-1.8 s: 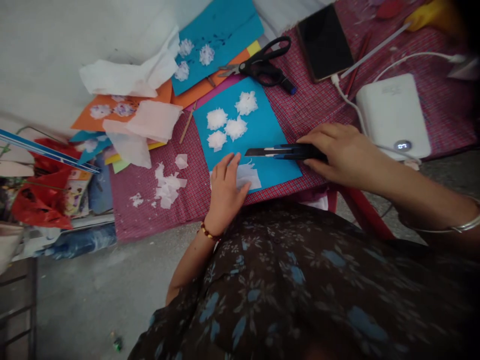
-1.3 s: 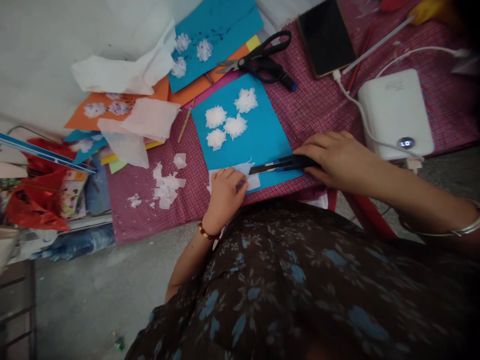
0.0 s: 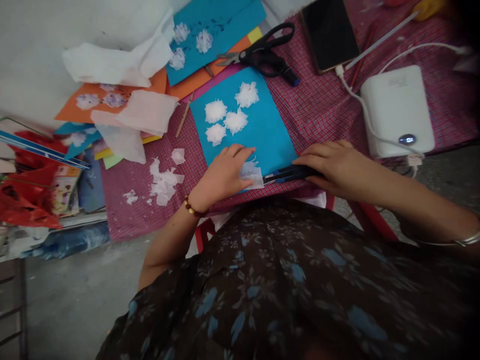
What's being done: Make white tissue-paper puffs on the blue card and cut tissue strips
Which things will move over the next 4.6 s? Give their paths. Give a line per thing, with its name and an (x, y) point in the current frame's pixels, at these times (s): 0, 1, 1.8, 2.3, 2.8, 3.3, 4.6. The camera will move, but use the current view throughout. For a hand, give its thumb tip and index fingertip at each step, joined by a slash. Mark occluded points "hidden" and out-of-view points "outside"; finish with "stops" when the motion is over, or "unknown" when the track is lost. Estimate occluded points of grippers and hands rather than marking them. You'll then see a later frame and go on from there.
blue and black utility knife: (294, 173) (298, 154) (301, 166) (295, 159) (293, 171) (289, 171) (283, 161)
wide white tissue strip: (243, 178) (243, 170) (244, 170) (243, 170) (244, 172) (224, 175) (227, 173)
left hand: (249, 179)/(253, 155) (273, 154)/(277, 128) (271, 149)/(277, 126) (271, 149)/(276, 127) (272, 152)/(276, 127) (243, 155)/(248, 137) (231, 169)/(232, 165)
right hand: (309, 175)/(292, 168) (312, 154)/(293, 150) (315, 172)/(302, 158) (302, 163)/(283, 152) (309, 177)/(288, 160) (307, 177)/(288, 160) (295, 168)/(284, 154)

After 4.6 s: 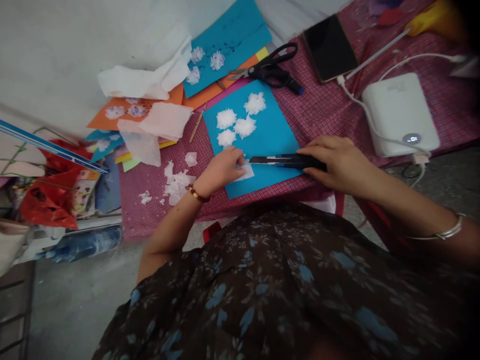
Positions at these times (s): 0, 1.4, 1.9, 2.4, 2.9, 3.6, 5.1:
blue and black utility knife: (291, 161) (300, 158) (297, 159) (296, 162) (293, 166) (298, 171) (283, 181)
wide white tissue strip: (237, 174) (257, 170) (255, 172) stops
left hand: (241, 170)/(241, 167) (263, 167)/(272, 159) (260, 167)/(268, 160) (251, 161)/(250, 151) (259, 172)/(259, 146) stops
right hand: (303, 167)/(291, 155) (311, 160)/(293, 153) (302, 161)/(286, 157) (301, 164)/(286, 159) (300, 169)/(281, 161) (308, 174)/(296, 164) (292, 187)/(276, 174)

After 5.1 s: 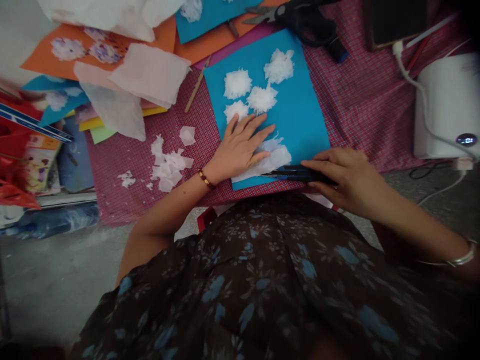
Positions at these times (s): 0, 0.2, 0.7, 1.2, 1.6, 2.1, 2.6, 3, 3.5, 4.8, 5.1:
blue and black utility knife: (302, 174) (301, 172) (300, 178) (292, 172) (286, 178) (278, 187) (323, 155) (314, 152) (317, 149) (346, 127) (346, 127)
wide white tissue strip: (264, 162) (264, 163) (264, 163) (263, 161) (263, 164) (265, 165) (262, 162) (264, 161) (252, 157) (253, 164) (258, 164)
narrow white tissue strip: hidden hidden hidden hidden hidden hidden hidden hidden (187, 155) (194, 176) (194, 176)
left hand: (272, 156)/(276, 128) (271, 154)/(275, 127) (271, 154)/(275, 127) (269, 149)/(274, 125) (270, 149)/(273, 124) (269, 149)/(272, 123) (251, 160)/(251, 157) (267, 167)/(264, 153) (195, 151)/(187, 153) (249, 180)/(251, 169) (245, 180)/(248, 176)
right hand: (312, 182)/(296, 165) (307, 179)/(292, 163) (310, 188)/(298, 170) (298, 178)/(283, 164) (289, 184)/(277, 171) (297, 193)/(287, 182) (332, 166)/(328, 150) (325, 162)/(314, 148) (329, 158)/(322, 143) (272, 163)/(268, 165) (283, 160)/(278, 161)

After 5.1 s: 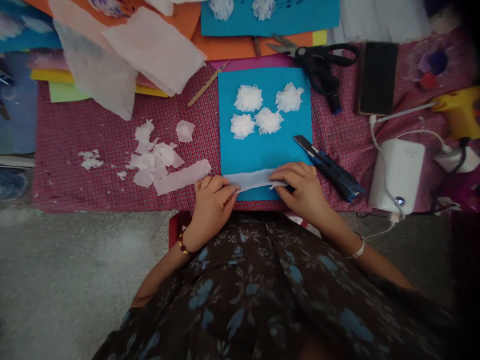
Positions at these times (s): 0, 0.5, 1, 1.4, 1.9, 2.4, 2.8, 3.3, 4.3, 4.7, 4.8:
blue and black utility knife: (330, 169) (330, 169) (330, 169) (330, 161) (321, 162) (329, 170) stops
wide white tissue strip: (251, 180) (250, 179) (250, 177) (254, 173) (264, 187) (255, 185) (252, 185) (252, 180) stops
left hand: (236, 193)/(239, 189) (227, 183)/(229, 178) (228, 181)/(230, 172) (233, 173)/(234, 167) (266, 209)/(280, 177) (242, 207)/(242, 189) (236, 204)/(236, 189) (231, 187)/(232, 191) (229, 174)/(221, 174) (228, 172)/(221, 171) (231, 175)/(225, 173)
right hand: (274, 182)/(269, 182) (274, 173)/(278, 180) (269, 169)/(279, 176) (327, 166)/(327, 157) (324, 177)/(329, 162) (294, 197)/(284, 190) (282, 191)/(280, 193) (278, 189)/(276, 185) (282, 181)/(277, 165) (267, 214)/(257, 186) (267, 213)/(258, 186)

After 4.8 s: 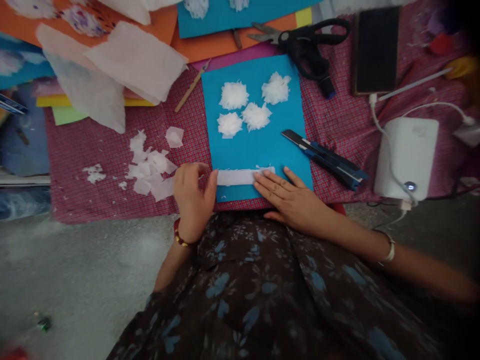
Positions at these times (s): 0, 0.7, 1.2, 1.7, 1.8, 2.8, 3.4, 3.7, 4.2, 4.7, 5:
blue and black utility knife: (326, 160) (326, 160) (327, 157) (333, 159) (333, 159) (333, 159) (326, 162) (316, 194) (313, 200) (320, 191) (330, 189)
wide white tissue strip: (245, 177) (245, 175) (249, 173) (241, 176) (241, 177) (246, 180) (240, 182) (239, 182) (247, 187) (256, 183) (258, 180)
left hand: (221, 176)/(216, 174) (258, 210)/(261, 190) (262, 173)/(262, 165) (262, 175)/(260, 180) (261, 178)/(258, 183) (258, 191)/(262, 193) (260, 193)/(263, 194) (261, 193)/(262, 195) (261, 187)/(263, 173) (266, 181)/(262, 184) (264, 181)/(267, 176)
right hand: (265, 210)/(251, 183) (291, 209)/(278, 191) (339, 177)/(333, 162) (294, 177)/(280, 174) (285, 177)/(273, 174) (271, 173)/(268, 175) (337, 178)/(337, 155) (335, 204)/(320, 187) (327, 209)/(310, 193) (344, 201)/(328, 183) (354, 200)/(339, 181)

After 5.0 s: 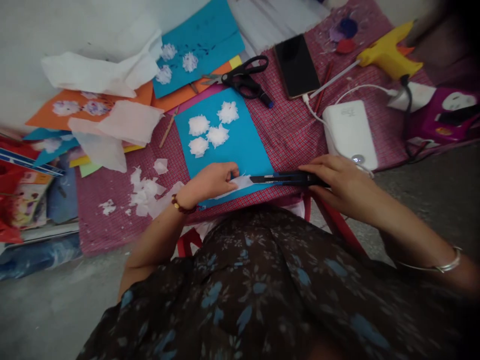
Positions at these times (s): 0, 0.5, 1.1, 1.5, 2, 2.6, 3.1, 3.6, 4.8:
blue and black utility knife: (289, 179) (283, 182) (284, 189) (286, 196) (284, 193) (284, 191) (282, 193) (282, 189) (277, 189)
wide white tissue strip: (233, 186) (231, 190) (240, 192) (239, 193) (235, 192) (232, 192) (230, 191) (229, 193) (230, 198)
left hand: (234, 185)/(237, 180) (239, 186)/(237, 175) (250, 177)/(262, 161) (252, 176)/(263, 161) (254, 177)/(259, 161) (238, 188)/(238, 182) (233, 213)/(233, 192) (228, 203)/(232, 196) (244, 188)/(244, 175)
right hand: (312, 184)/(294, 171) (297, 185)/(281, 173) (298, 193)/(286, 181) (300, 203)/(288, 188) (296, 198)/(284, 185) (296, 196)/(281, 182) (292, 197)/(278, 184) (295, 194)/(280, 182) (289, 191)/(271, 180)

